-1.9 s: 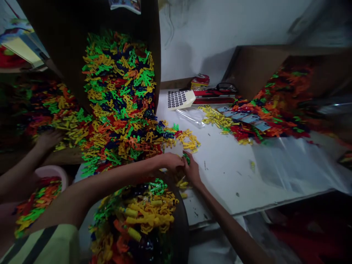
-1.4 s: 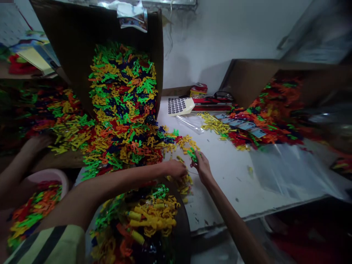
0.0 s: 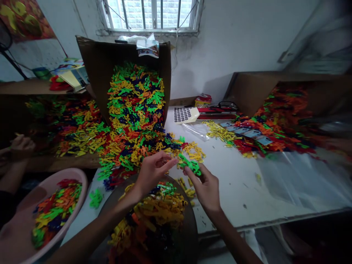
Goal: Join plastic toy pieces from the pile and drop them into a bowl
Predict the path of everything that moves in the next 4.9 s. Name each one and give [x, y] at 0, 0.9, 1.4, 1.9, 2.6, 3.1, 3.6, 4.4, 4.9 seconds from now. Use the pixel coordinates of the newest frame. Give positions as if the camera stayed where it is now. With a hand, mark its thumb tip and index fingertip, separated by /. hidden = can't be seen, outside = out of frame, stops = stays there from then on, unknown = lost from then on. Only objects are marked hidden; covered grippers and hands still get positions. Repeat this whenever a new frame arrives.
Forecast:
green plastic toy figure: [190, 165] [149, 205] [149, 205] [149, 205] [149, 205] hidden hidden hidden hidden
yellow plastic toy figure: hidden hidden hidden hidden [179, 159] [181, 163] [183, 168] [171, 216] hidden
small yellow plastic tube: hidden hidden hidden hidden [162, 149] [165, 158] [167, 161] hidden hidden
left hand: [177, 160]/[173, 163] [151, 160]/[148, 168] [187, 159]/[181, 161] [180, 165]/[176, 167] [167, 150]/[165, 150] [172, 159]/[168, 159] [174, 162]/[169, 163] [164, 160]/[161, 164] [176, 170]/[176, 170]
right hand: [185, 168]/[184, 167] [191, 166]/[187, 166] [182, 149]/[181, 143] [177, 143]/[177, 142] [180, 153]/[178, 156] [178, 163]/[177, 162] [179, 168]/[177, 166] [182, 161]/[181, 162] [184, 152]/[184, 153]

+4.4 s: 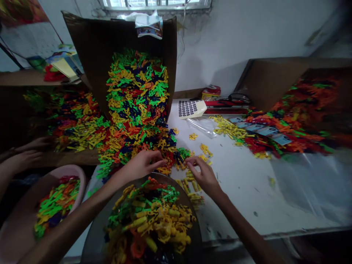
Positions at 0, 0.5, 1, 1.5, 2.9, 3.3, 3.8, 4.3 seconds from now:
dark blue plastic toy figure: hidden [193, 146] [201, 160] [193, 160] [194, 168] [194, 169] [186, 177] [165, 226]
small yellow plastic tube: hidden hidden hidden [175, 159] [177, 162] [178, 163] [168, 171] [152, 207]
left hand: [166, 162]/[162, 165] [179, 170]/[179, 170] [182, 178]/[183, 177] [180, 160]/[180, 160] [176, 162]/[175, 162] [177, 163]/[173, 168] [175, 171]/[169, 178] [165, 157]/[163, 166]
right hand: [186, 163]/[184, 163] [189, 150]/[188, 152] [203, 157]/[199, 158] [194, 161]/[194, 159] [189, 169]/[190, 169] [188, 171]/[188, 167] [187, 177]/[185, 179] [161, 213]/[156, 192]

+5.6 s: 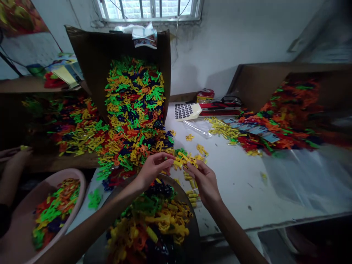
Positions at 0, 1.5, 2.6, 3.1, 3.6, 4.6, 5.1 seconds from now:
yellow plastic toy figure: [187, 161] [181, 174] hidden hidden hidden hidden hidden
green plastic toy figure: [180, 153] [180, 153] [181, 151] [184, 153] [177, 166] [182, 172] [185, 175]
small yellow plastic tube: hidden hidden hidden [170, 149] [167, 163] [168, 169] [172, 168]
left hand: [175, 160]/[175, 160] [171, 159]/[161, 170] unknown
right hand: [189, 164]/[191, 162] [183, 181]/[184, 182] [183, 151]/[186, 151] [186, 153]/[187, 153] [175, 168]/[175, 167] [181, 175]/[179, 176] [181, 179]/[181, 176]

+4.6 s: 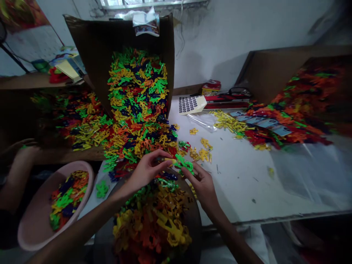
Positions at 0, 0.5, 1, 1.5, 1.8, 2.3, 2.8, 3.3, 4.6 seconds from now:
green plastic toy figure: [184, 164] [188, 168] [180, 176] [180, 210] stops
yellow plastic toy figure: hidden hidden hidden hidden hidden [192, 151] [186, 150] [183, 160] hidden
small yellow plastic tube: [171, 161] [174, 161] [168, 173] [166, 203] [166, 203] [166, 203] [166, 203] [166, 203] hidden
left hand: [172, 162]/[171, 160] [177, 163]/[173, 165] [171, 170]/[166, 175] unknown
right hand: [183, 167]/[181, 168] [184, 171]/[184, 168] [181, 181]/[176, 181] [194, 160]/[191, 158] [192, 153]/[190, 152] [191, 151]/[191, 150] [187, 153]/[185, 152] [184, 162]/[183, 159] [193, 150]/[191, 146]

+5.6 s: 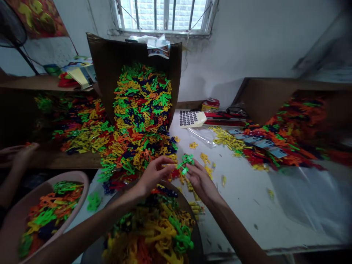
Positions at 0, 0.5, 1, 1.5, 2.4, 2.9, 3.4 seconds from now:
round metal bowl: [144, 229] [144, 229] [144, 229] [144, 229] [152, 247] [124, 238] [94, 228]
green plastic toy figure: [186, 163] [183, 172] [185, 180] [187, 182] [188, 235] stops
small yellow plastic tube: [169, 166] [160, 173] [166, 176] [168, 177] hidden hidden hidden
left hand: [177, 165]/[174, 165] [167, 172]/[164, 173] [174, 179]/[168, 178] [177, 181]/[171, 179] outside unknown
right hand: [188, 164]/[188, 157] [178, 177]/[180, 170] [181, 184]/[181, 178] [185, 186]/[184, 180] [196, 212]/[190, 202] unknown

